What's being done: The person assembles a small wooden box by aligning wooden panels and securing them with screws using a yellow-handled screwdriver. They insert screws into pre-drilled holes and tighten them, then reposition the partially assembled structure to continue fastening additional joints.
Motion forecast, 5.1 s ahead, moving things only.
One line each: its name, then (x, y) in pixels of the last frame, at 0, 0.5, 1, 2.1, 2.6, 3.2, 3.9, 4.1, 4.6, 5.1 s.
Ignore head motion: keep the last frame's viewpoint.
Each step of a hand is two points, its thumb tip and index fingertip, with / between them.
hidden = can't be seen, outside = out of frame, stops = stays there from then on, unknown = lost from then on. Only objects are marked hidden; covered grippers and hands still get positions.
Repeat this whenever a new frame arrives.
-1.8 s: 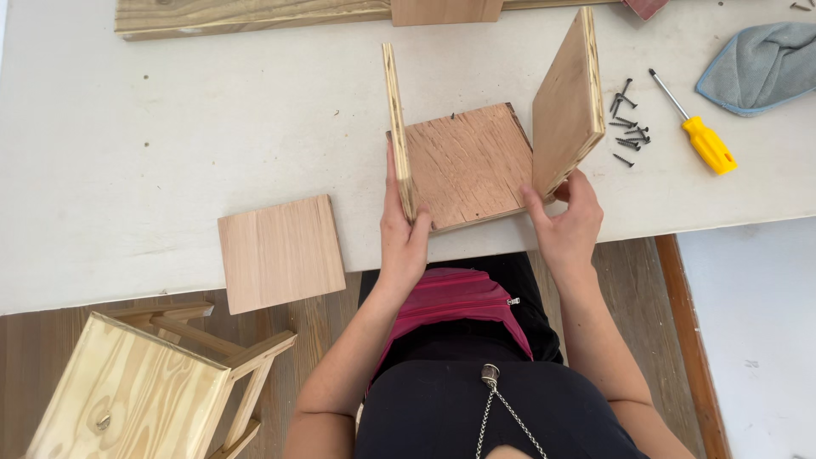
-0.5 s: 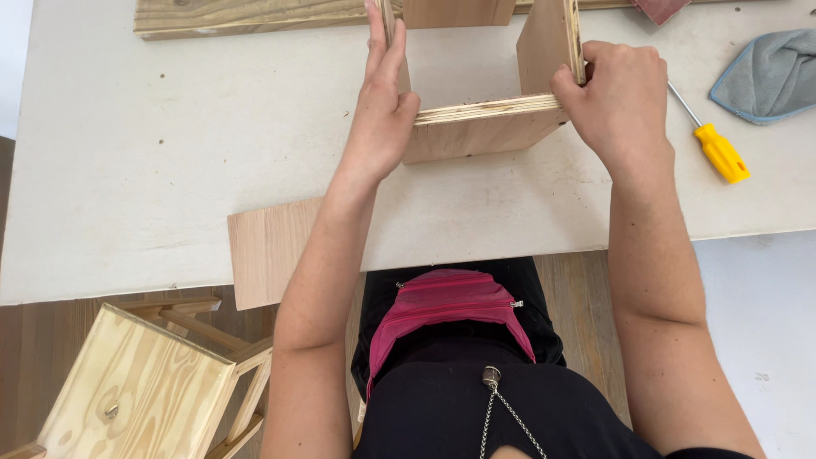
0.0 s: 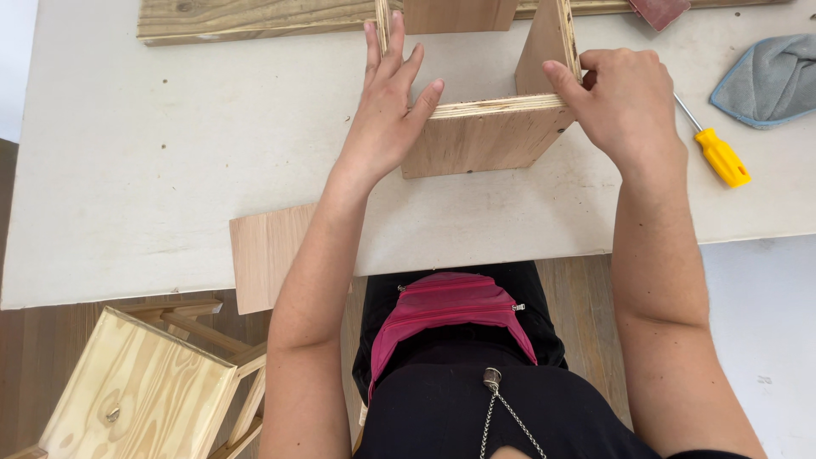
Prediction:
yellow-handled screwdriver: (710, 144) (710, 144) (714, 143) (631, 233) (598, 231) (592, 233) (594, 231) (600, 229) stops
left hand: (440, 81)/(422, 45) (567, 54)/(592, 9) (587, 65)/(601, 37) (590, 76)/(575, 79) (589, 76)/(582, 67) (591, 77)/(580, 70) (594, 76)/(575, 76) (603, 72)/(585, 77) (513, 82)/(589, 48) (537, 66)/(581, 78)
right hand: (551, 62)/(598, 104) (700, 102)/(693, 94) (712, 160)/(740, 145) (641, 264)/(657, 258) (598, 265)/(610, 248) (586, 267)/(600, 248) (595, 269)/(612, 244) (612, 268)/(619, 242) (615, 259)/(627, 241) (624, 254)/(628, 227)

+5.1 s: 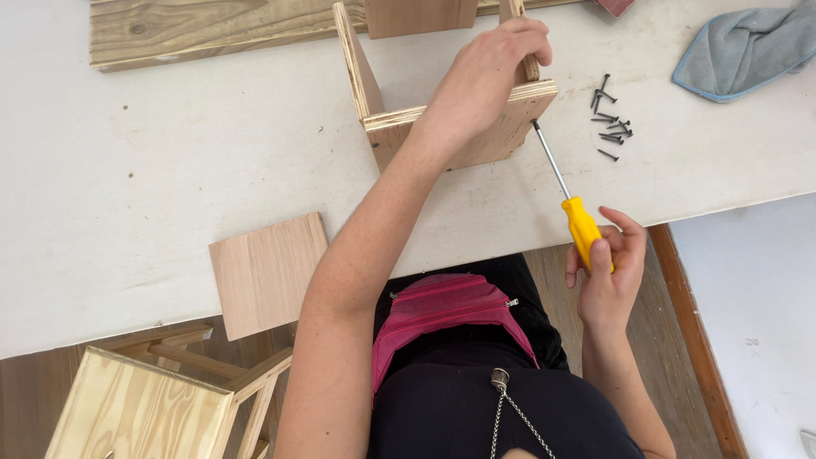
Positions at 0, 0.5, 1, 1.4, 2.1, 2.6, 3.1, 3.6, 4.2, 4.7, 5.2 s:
yellow-handled screwdriver: (576, 213) (567, 215) (574, 211) (569, 212) (607, 198) (576, 211) (572, 209) (572, 209) (578, 211) stops
left hand: (496, 65)/(540, 73) (494, 72)/(533, 77) (496, 71)/(537, 79) (496, 73)/(534, 81) (502, 69)/(534, 80) (502, 73)/(534, 82) (500, 73)/(533, 84) (493, 74)/(529, 83) (497, 74)/(531, 83) (575, 93)/(534, 94) (566, 100)/(544, 94)
right hand: (601, 240)/(602, 214) (566, 237)/(578, 221) (612, 217)/(564, 209) (561, 220)/(557, 231) (650, 227)/(650, 215) (596, 258)/(599, 261) (584, 248)/(574, 247) (577, 267)/(569, 265) (591, 253)/(589, 231) (595, 219)/(559, 210) (590, 214)/(599, 184)

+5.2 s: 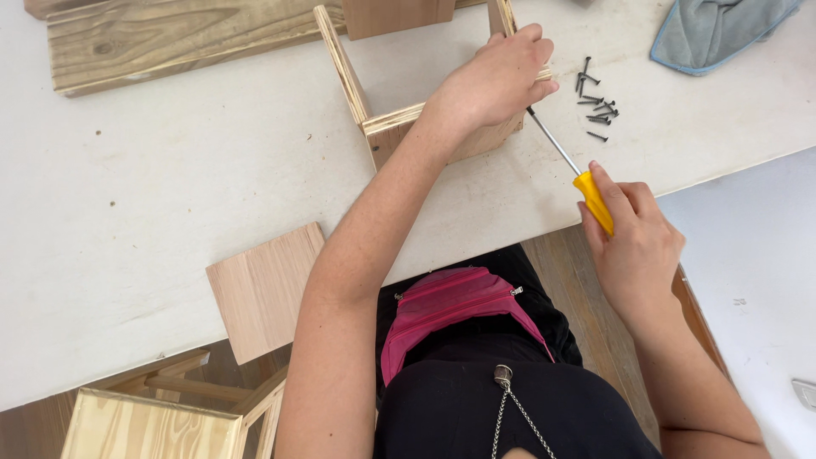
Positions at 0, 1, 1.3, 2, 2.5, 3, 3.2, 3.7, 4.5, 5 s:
yellow-handled screwdriver: (588, 187) (580, 191) (590, 186) (595, 183) (584, 193) (584, 192) (593, 185) (575, 194) (567, 202) (576, 190)
right hand: (595, 193)/(602, 162) (578, 197)/(587, 185) (588, 188)/(601, 180) (595, 190)/(599, 195) (608, 190)/(576, 188) (593, 195)/(578, 199) (589, 202)/(610, 187) (585, 186)/(561, 193) (575, 192)/(553, 194) (563, 193)/(583, 200)

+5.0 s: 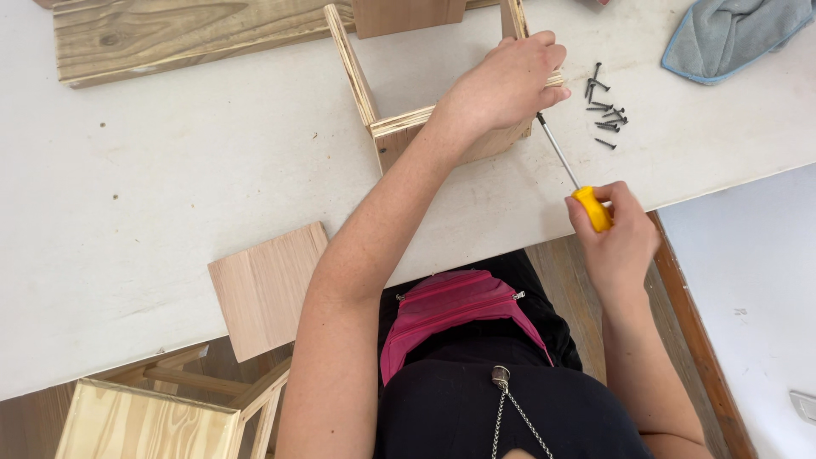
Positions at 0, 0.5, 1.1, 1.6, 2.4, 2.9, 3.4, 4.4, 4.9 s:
yellow-handled screwdriver: (585, 199) (568, 210) (639, 184) (671, 120) (676, 121) (676, 121) (676, 121) (590, 203) (587, 207)
right hand: (571, 200)/(590, 208) (576, 203)/(556, 210) (631, 183)/(650, 182) (649, 120)/(683, 98) (537, 107)/(527, 127) (541, 106)/(526, 124) (644, 100)/(645, 96) (583, 217)/(596, 190) (580, 220)/(593, 193)

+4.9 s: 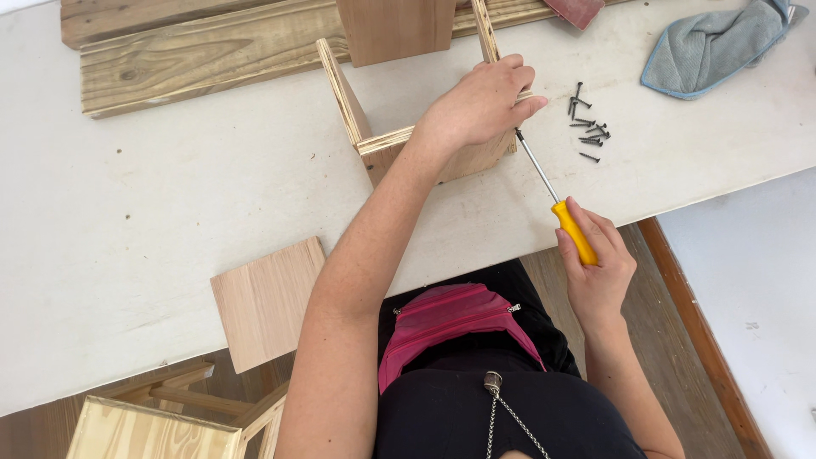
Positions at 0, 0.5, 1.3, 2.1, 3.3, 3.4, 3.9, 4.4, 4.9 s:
yellow-handled screwdriver: (564, 214) (566, 215) (583, 202) (567, 210) (571, 207) (588, 196) (585, 198) (653, 175) (650, 125)
right hand: (563, 228)/(572, 202) (566, 227)/(575, 202) (582, 209)/(594, 191) (579, 210)/(559, 229) (571, 205)/(568, 213) (582, 198)/(599, 190) (571, 201)/(594, 197) (644, 174)/(654, 169) (638, 125)/(649, 115)

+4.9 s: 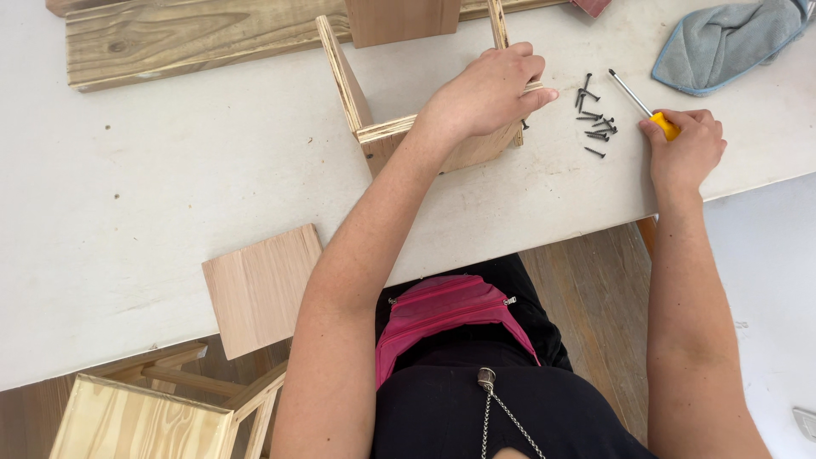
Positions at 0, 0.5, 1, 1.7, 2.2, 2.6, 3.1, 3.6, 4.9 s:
right hand: (646, 121)/(658, 110) (543, 120)/(512, 131) (512, 130)/(525, 132) (519, 128)/(522, 134) (519, 131)/(531, 134) (534, 116)/(521, 138) (524, 128)/(528, 129) (535, 120)/(518, 139) (575, 13)/(575, 11)

